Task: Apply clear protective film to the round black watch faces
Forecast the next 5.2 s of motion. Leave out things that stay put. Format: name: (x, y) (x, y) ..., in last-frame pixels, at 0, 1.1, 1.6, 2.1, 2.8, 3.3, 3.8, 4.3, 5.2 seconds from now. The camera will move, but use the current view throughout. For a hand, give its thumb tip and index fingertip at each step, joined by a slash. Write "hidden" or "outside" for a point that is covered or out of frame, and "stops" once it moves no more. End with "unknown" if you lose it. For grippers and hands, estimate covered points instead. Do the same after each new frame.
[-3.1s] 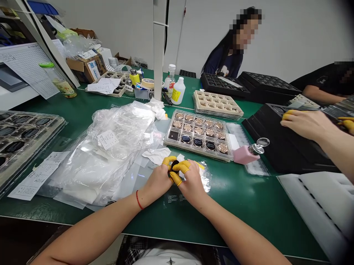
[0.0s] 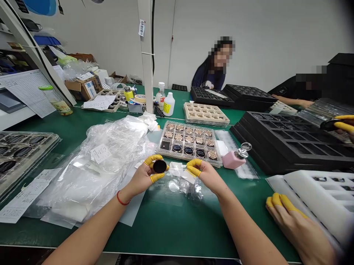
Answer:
round black watch face with rose-gold back: (160, 166) (170, 179) (170, 180) (170, 179) (169, 177) (170, 181) (169, 177) (163, 171) (168, 141)
small white scraper card with yellow edge: (189, 175) hidden hidden hidden (177, 169) (176, 172) (177, 174) (173, 176) (185, 173)
clear sheet of printed protective films: (180, 187) (181, 199) stops
left hand: (164, 174)/(161, 159) (175, 188)/(175, 172) (175, 188)/(175, 172) (176, 188)/(175, 172) (174, 185)/(172, 170) (176, 189)/(176, 173) (173, 186)/(172, 171) (171, 180)/(168, 165) (171, 179)/(168, 166)
right hand: (188, 167)/(187, 167) (174, 174)/(174, 178) (174, 175)/(174, 177) (174, 174)/(174, 177) (186, 169)/(182, 168) (178, 171)/(175, 171) (181, 172)/(176, 172) (179, 178)/(171, 181) (169, 141)/(168, 138)

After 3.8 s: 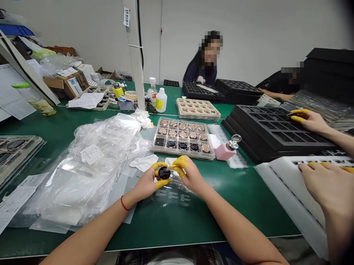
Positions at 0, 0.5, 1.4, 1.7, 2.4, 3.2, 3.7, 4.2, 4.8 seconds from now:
round black watch face with rose-gold back: (164, 173) (159, 167) (162, 137) (160, 141) stops
round black watch face with rose-gold back: (173, 133) (173, 133) hidden hidden (172, 177) (164, 173) stops
small white cleaning wipe: (170, 160) (170, 160) (170, 160) (170, 160) (170, 160) (170, 160) (172, 163) (234, 143) (233, 145)
small white scraper card with yellow edge: (172, 169) (168, 171) (180, 168) stops
left hand: (169, 181)/(167, 166) (167, 175)/(163, 161) (167, 174)/(163, 162) (166, 174)/(165, 164) (169, 176)/(169, 166) (172, 183)/(170, 168) (171, 182)/(168, 168) (171, 179)/(164, 165) (171, 179)/(164, 166)
right hand: (176, 167)/(171, 167) (175, 173)/(167, 176) (163, 137)/(162, 134) (169, 132)/(171, 131) (172, 173)/(164, 174) (188, 164)/(185, 162) (174, 162)/(174, 163) (239, 145)/(236, 143) (235, 145)/(233, 144)

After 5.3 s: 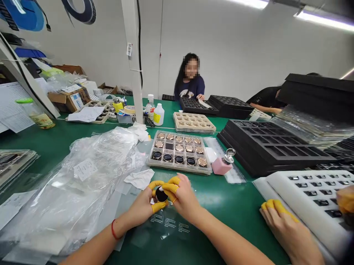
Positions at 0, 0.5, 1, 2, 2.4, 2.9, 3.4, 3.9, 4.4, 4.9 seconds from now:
round black watch face with rose-gold back: (161, 194) (161, 192) (159, 185) (158, 183) (160, 185) (164, 192) (165, 192) (164, 192) (164, 191) (162, 188)
small white cleaning wipe: (162, 188) (161, 188) (162, 188) (173, 172) stops
clear sheet of printed protective films: (172, 219) (172, 219) (172, 219) (172, 219) (171, 200) (172, 211) stops
left hand: (167, 199)/(167, 185) (168, 201)/(167, 184) (164, 194)/(162, 178) (162, 190)/(160, 176) (165, 193)/(163, 178) (170, 201)/(170, 184) (169, 201)/(169, 185) (170, 201)/(169, 184) (169, 201)/(168, 184) (168, 198)/(166, 182)
right hand: (169, 185)/(164, 185) (167, 189)/(158, 187) (172, 188)/(162, 189) (177, 179)/(174, 178) (175, 181)/(176, 183) (169, 187)/(169, 188) (168, 187)/(170, 188) (173, 182)/(171, 182) (179, 183)/(177, 178) (174, 182)/(169, 179)

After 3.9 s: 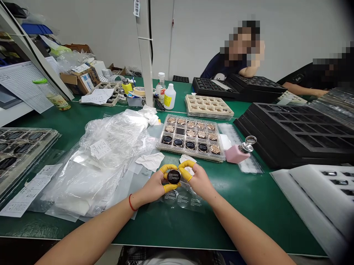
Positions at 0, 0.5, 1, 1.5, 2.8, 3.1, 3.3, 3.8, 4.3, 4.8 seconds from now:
round black watch face with rose-gold back: (174, 177) (173, 176) (172, 173) (173, 176) (170, 169) (181, 127) stops
small white scraper card with yellow edge: hidden (185, 169) (181, 166) (175, 166) hidden (186, 167) stops
left hand: (179, 186)/(178, 170) (179, 186)/(177, 170) (177, 183)/(176, 168) (179, 185)/(178, 170) (175, 176)/(171, 158) (175, 171)/(166, 155) (178, 172)/(168, 156) (179, 176)/(173, 165) (180, 178)/(176, 168) (178, 172)/(180, 164)
right hand: (183, 168)/(181, 168) (188, 170)/(186, 165) (185, 168)/(179, 165) (180, 167)/(176, 167) (172, 164)/(170, 152) (183, 124)/(182, 123) (182, 125)/(183, 124) (173, 136)/(178, 138) (184, 145)/(180, 139) (191, 153)/(186, 150)

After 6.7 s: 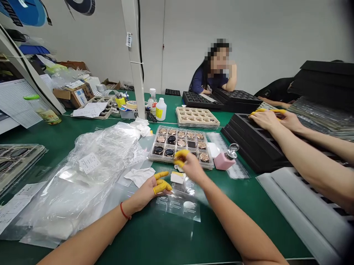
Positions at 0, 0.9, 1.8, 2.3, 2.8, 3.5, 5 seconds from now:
round black watch face with rose-gold back: (180, 158) (163, 186) (162, 183) (161, 182) (161, 183) (160, 181) (163, 185)
small white cleaning wipe: (179, 168) (179, 168) (163, 187) (157, 188) (171, 179) (168, 174) (157, 172)
left hand: (169, 186)/(171, 176) (169, 196)/(169, 178) (166, 192)/(164, 177) (164, 193)/(164, 176) (167, 190)/(164, 176) (164, 189)/(163, 174) (169, 195)/(168, 179)
right hand: (178, 160)/(176, 158) (193, 175)/(189, 175) (162, 187)/(158, 188) (160, 188)/(156, 189) (167, 174)/(166, 173) (172, 177)/(172, 179) (175, 174)/(174, 172)

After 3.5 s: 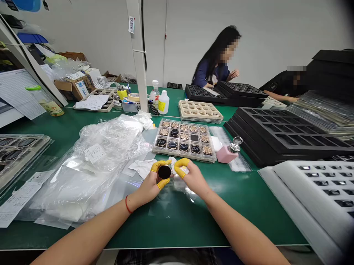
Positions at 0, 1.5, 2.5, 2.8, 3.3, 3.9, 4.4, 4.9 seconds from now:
round black watch face with rose-gold back: (164, 172) (167, 175) (166, 177) (168, 177) (164, 172) (163, 170) (161, 168) (179, 152)
small white cleaning wipe: (173, 164) (163, 162) stops
small white scraper card with yellow edge: hidden hidden (165, 173) (170, 168) (164, 177) (180, 159) (175, 166) (185, 167)
left hand: (169, 179)/(167, 165) (173, 184)/(171, 169) (174, 184)/(173, 170) (175, 186)/(175, 170) (171, 180)/(168, 166) (169, 179)/(168, 165) (167, 175)/(165, 161) (169, 177)/(167, 159)
right hand: (177, 167)/(176, 169) (178, 165)/(177, 163) (170, 174)/(168, 175) (174, 168)/(172, 168) (171, 177)/(166, 179) (185, 160)/(180, 158) (179, 166)/(174, 163) (179, 152)/(177, 146)

